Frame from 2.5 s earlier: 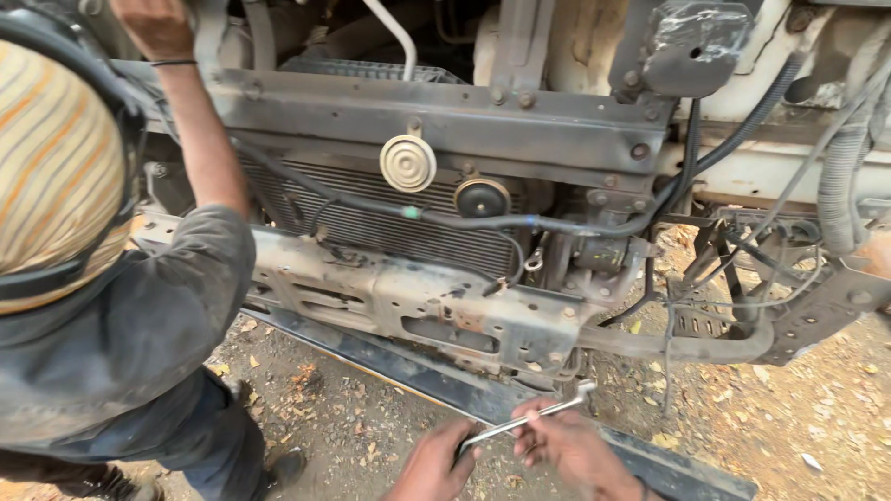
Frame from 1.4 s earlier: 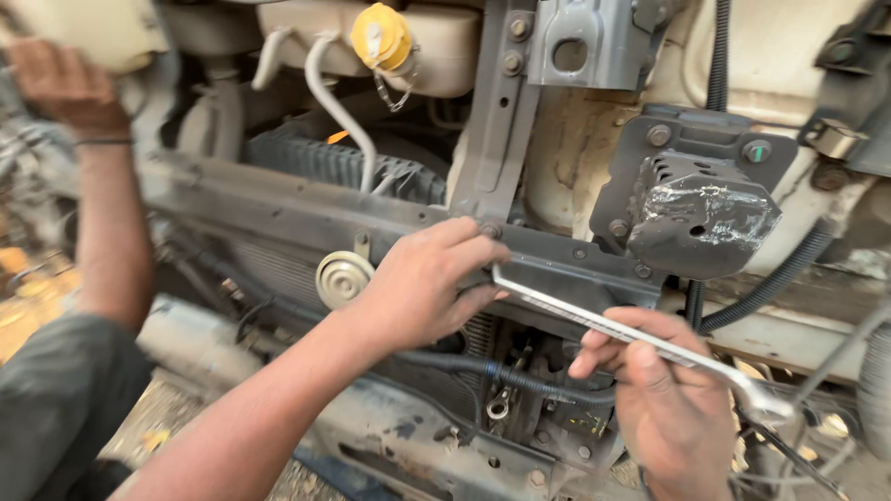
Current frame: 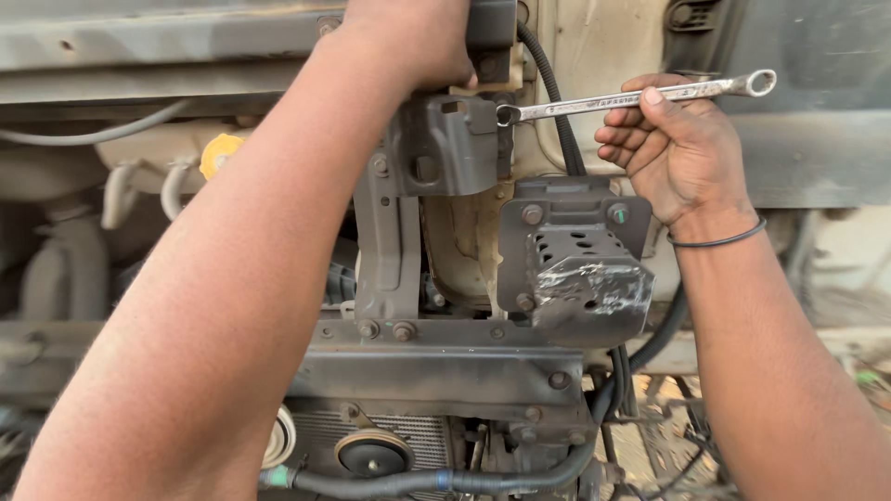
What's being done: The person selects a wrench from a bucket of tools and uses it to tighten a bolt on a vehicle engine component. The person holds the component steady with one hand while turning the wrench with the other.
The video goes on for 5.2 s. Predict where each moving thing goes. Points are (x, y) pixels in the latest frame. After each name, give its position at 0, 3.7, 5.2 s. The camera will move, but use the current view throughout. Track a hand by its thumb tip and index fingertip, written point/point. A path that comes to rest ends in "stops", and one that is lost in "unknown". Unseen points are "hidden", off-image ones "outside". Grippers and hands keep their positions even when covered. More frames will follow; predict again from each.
silver ring wrench: (635, 99) (550, 42) (652, 77)
left hand: (472, 74)/(450, 30) outside unknown
right hand: (651, 91)/(635, 88) (599, 7)/(589, 28) (623, 77)/(611, 92)

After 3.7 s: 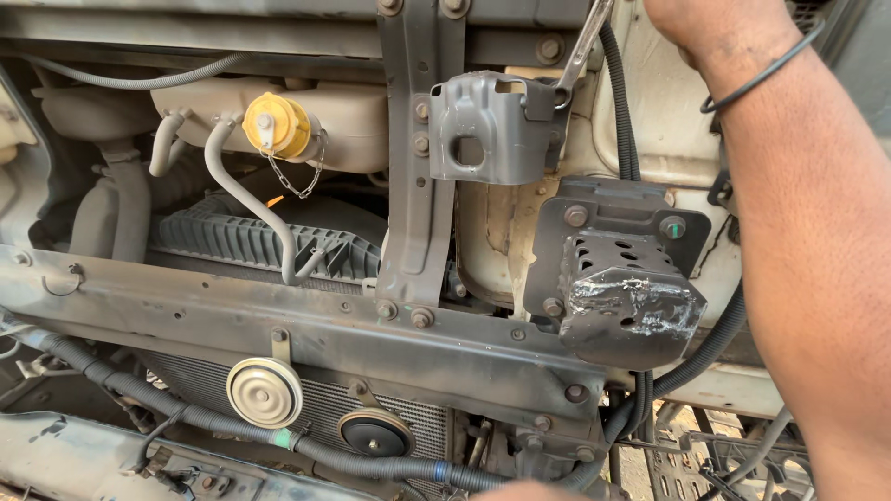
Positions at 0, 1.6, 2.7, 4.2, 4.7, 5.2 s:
silver ring wrench: (599, 17) (704, 61) (692, 100) hidden hidden (685, 75)
right hand: outside/(643, 5) (673, 58)/(657, 75) (680, 91)/(670, 91) unknown

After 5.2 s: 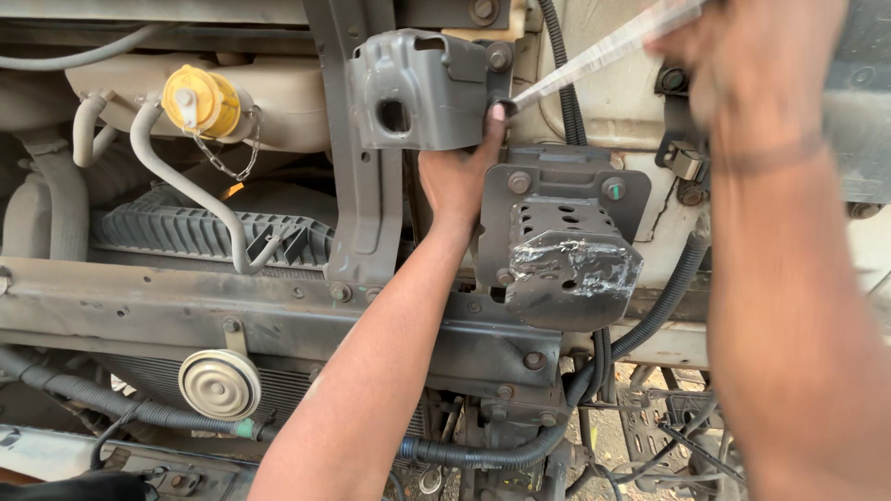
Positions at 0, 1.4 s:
silver ring wrench: (633, 33) (617, 69)
right hand: outside (605, 88)/(610, 60)

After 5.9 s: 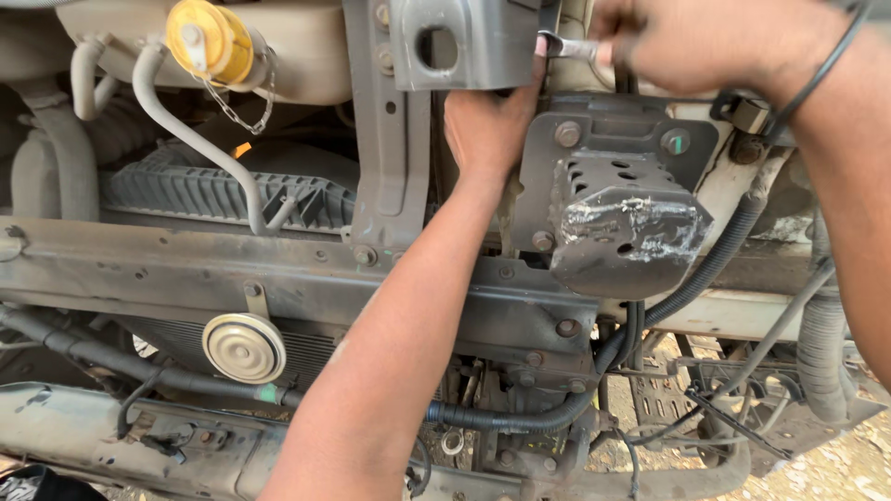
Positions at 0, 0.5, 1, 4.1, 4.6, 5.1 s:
silver ring wrench: (613, 52) (610, 26) hidden (593, 70) (594, 52) (586, 19)
right hand: (598, 47)/(602, 46) (609, 25)/(617, 32) unknown

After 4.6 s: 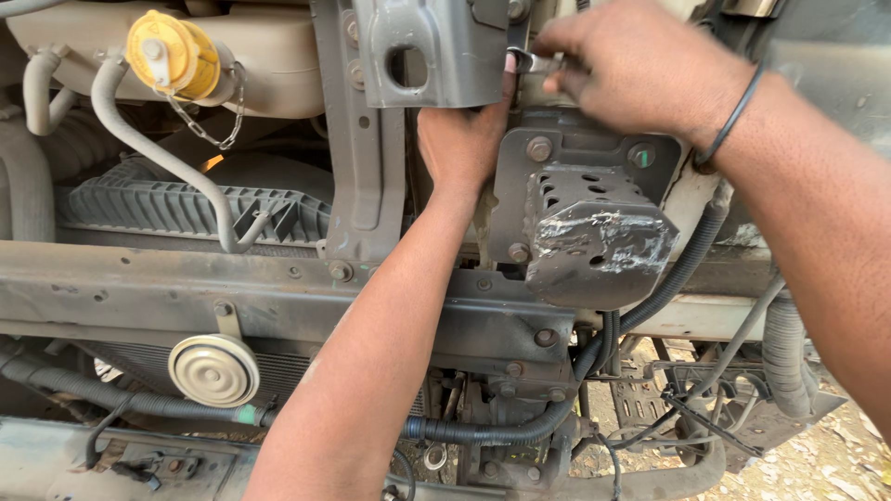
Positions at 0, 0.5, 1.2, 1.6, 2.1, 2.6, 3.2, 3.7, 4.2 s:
silver ring wrench: (560, 67) (551, 35) (566, 68) (537, 49) (566, 78) (548, 65) (529, 51) (565, 82) (552, 19)
right hand: (545, 82)/(538, 44) (571, 29)/(546, 16) (562, 87)/(542, 52) (571, 44)/(559, 38) (541, 95)/(543, 66) unknown

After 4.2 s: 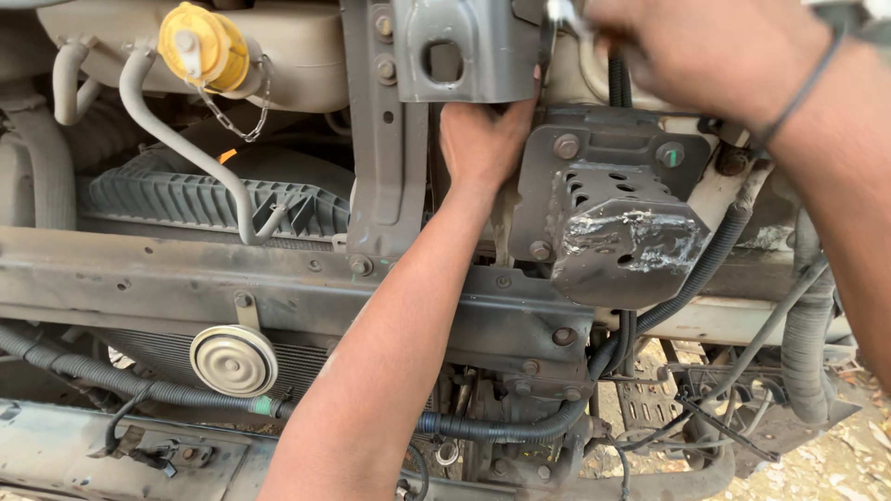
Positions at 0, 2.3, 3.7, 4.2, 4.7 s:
silver ring wrench: (578, 17) (653, 56) (570, 52) (627, 56) (704, 61)
right hand: (601, 61)/(593, 37) (568, 70)/(568, 42) (553, 71)/(565, 62) unknown

